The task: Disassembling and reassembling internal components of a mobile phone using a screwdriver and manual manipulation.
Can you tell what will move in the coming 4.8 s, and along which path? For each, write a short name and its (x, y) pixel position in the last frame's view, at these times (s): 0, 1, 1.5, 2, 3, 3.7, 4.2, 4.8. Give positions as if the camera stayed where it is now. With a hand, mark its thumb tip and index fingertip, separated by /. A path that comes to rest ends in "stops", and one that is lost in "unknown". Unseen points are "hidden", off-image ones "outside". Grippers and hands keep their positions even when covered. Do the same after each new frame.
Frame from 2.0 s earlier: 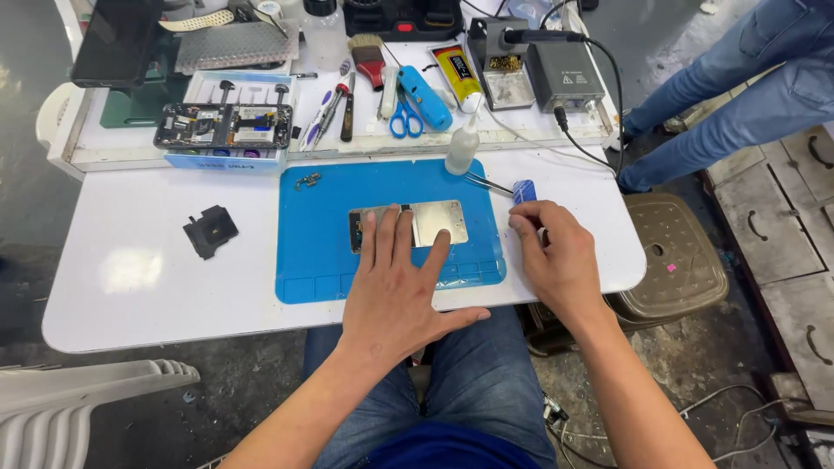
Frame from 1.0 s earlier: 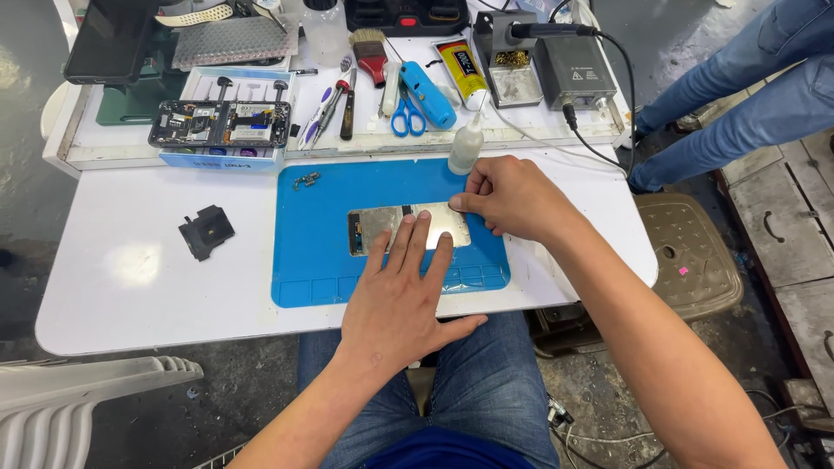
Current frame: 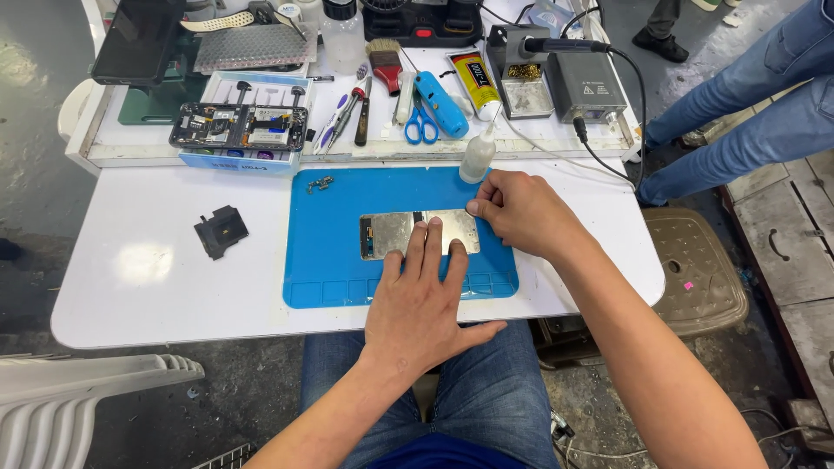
right hand: (471, 203)/(483, 215) (540, 245)/(533, 247) (593, 304)/(601, 334) (628, 349)/(619, 323) (383, 252)/(396, 217) (392, 267)/(396, 217) (390, 248)/(397, 219) (395, 242)/(397, 218)

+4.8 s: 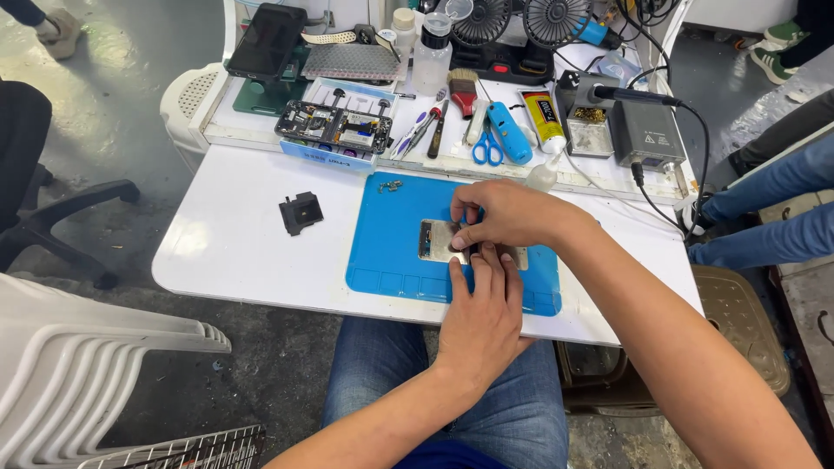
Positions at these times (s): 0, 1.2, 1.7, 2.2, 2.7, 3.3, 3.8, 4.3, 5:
right hand: (454, 246)/(458, 225) (461, 230)/(460, 228) (461, 229)/(459, 227) (454, 220)/(457, 226) (453, 240)/(458, 227) (456, 227)/(458, 227) stops

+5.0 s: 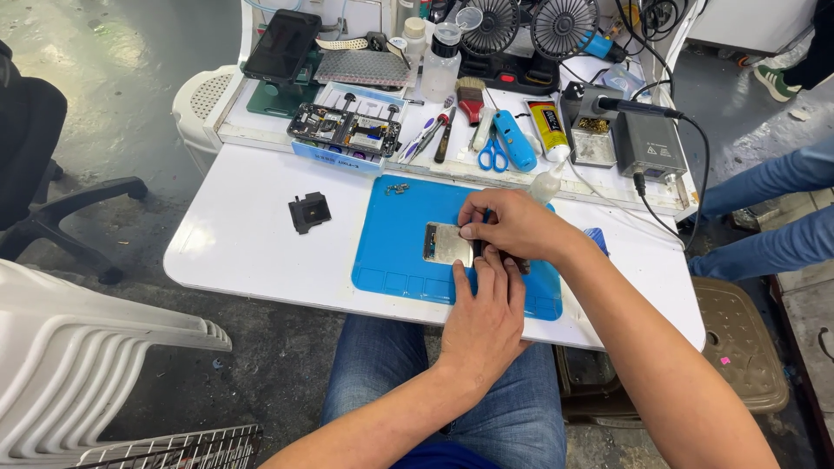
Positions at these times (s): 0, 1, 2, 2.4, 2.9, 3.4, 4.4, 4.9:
left hand: (530, 334)/(509, 258) (523, 345)/(509, 261) (510, 302)/(506, 263) (506, 313)/(506, 276) (504, 313)/(504, 265) (504, 314)/(505, 265) (509, 319)/(506, 264) (510, 309)/(504, 259)
right hand: (461, 231)/(462, 231) (473, 203)/(480, 219) (289, 419)/(333, 400) (400, 244)/(401, 252) (429, 217)/(431, 218) (427, 221)/(433, 221) (430, 215)/(435, 218) (423, 210)/(440, 220)

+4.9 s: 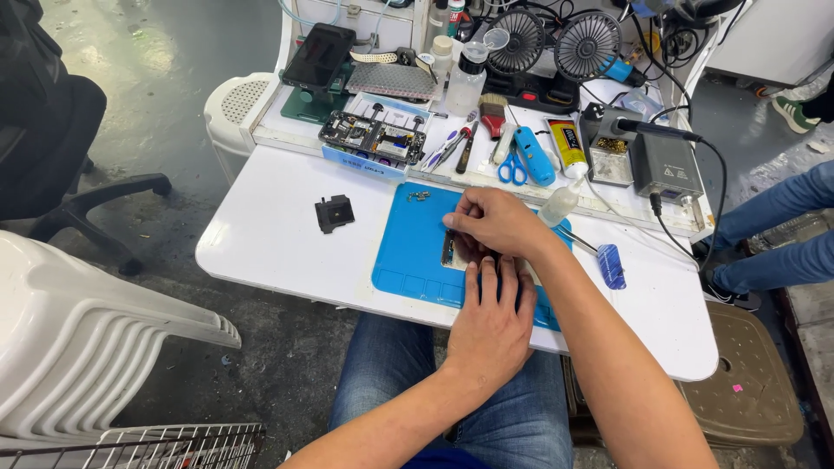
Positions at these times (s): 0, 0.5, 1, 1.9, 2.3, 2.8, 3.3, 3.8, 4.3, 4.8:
left hand: (526, 317)/(523, 268) (526, 320)/(524, 267) (528, 324)/(524, 271) (528, 352)/(520, 272) (455, 292)/(454, 256) (460, 287)/(443, 235) (461, 286)/(436, 233) (459, 284)/(438, 245) (461, 284)/(441, 242) (463, 286)/(442, 238)
right hand: (446, 217)/(461, 227) (445, 224)/(460, 228) (437, 259)/(454, 225) (522, 259)/(492, 250) (495, 272)/(488, 257) (469, 278)/(485, 252) stops

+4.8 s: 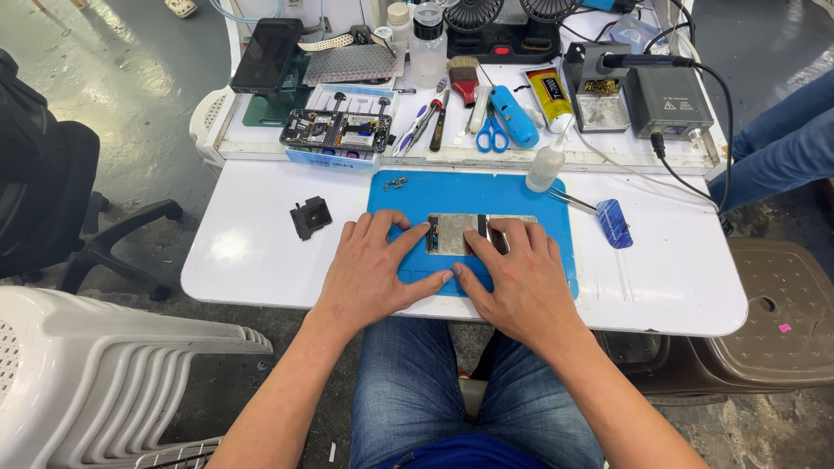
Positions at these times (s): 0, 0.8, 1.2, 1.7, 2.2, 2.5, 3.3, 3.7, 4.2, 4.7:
left hand: (450, 279)/(423, 229) (448, 277)/(423, 236) (445, 270)/(419, 253) (445, 278)/(431, 247) (445, 281)/(433, 240) (426, 275)/(405, 273) (424, 278)/(410, 256) (444, 325)/(393, 251) (450, 295)/(416, 251) (458, 301)/(427, 262)

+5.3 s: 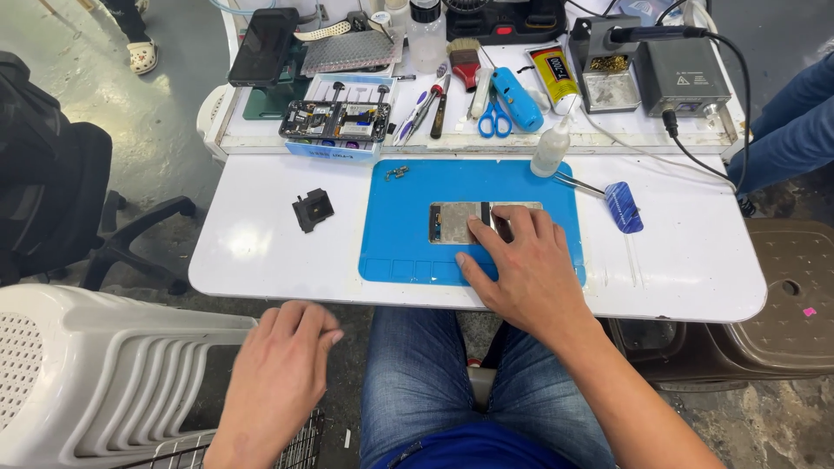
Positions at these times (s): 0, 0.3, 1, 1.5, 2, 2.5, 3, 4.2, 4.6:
left hand: (335, 334)/(327, 336) (400, 289)/(407, 280) (424, 198)/(426, 196) (430, 199)/(425, 197) (433, 196)/(426, 195) (437, 206)/(428, 192) (437, 198)/(428, 191) (399, 258)/(434, 236) (423, 252)/(410, 251)

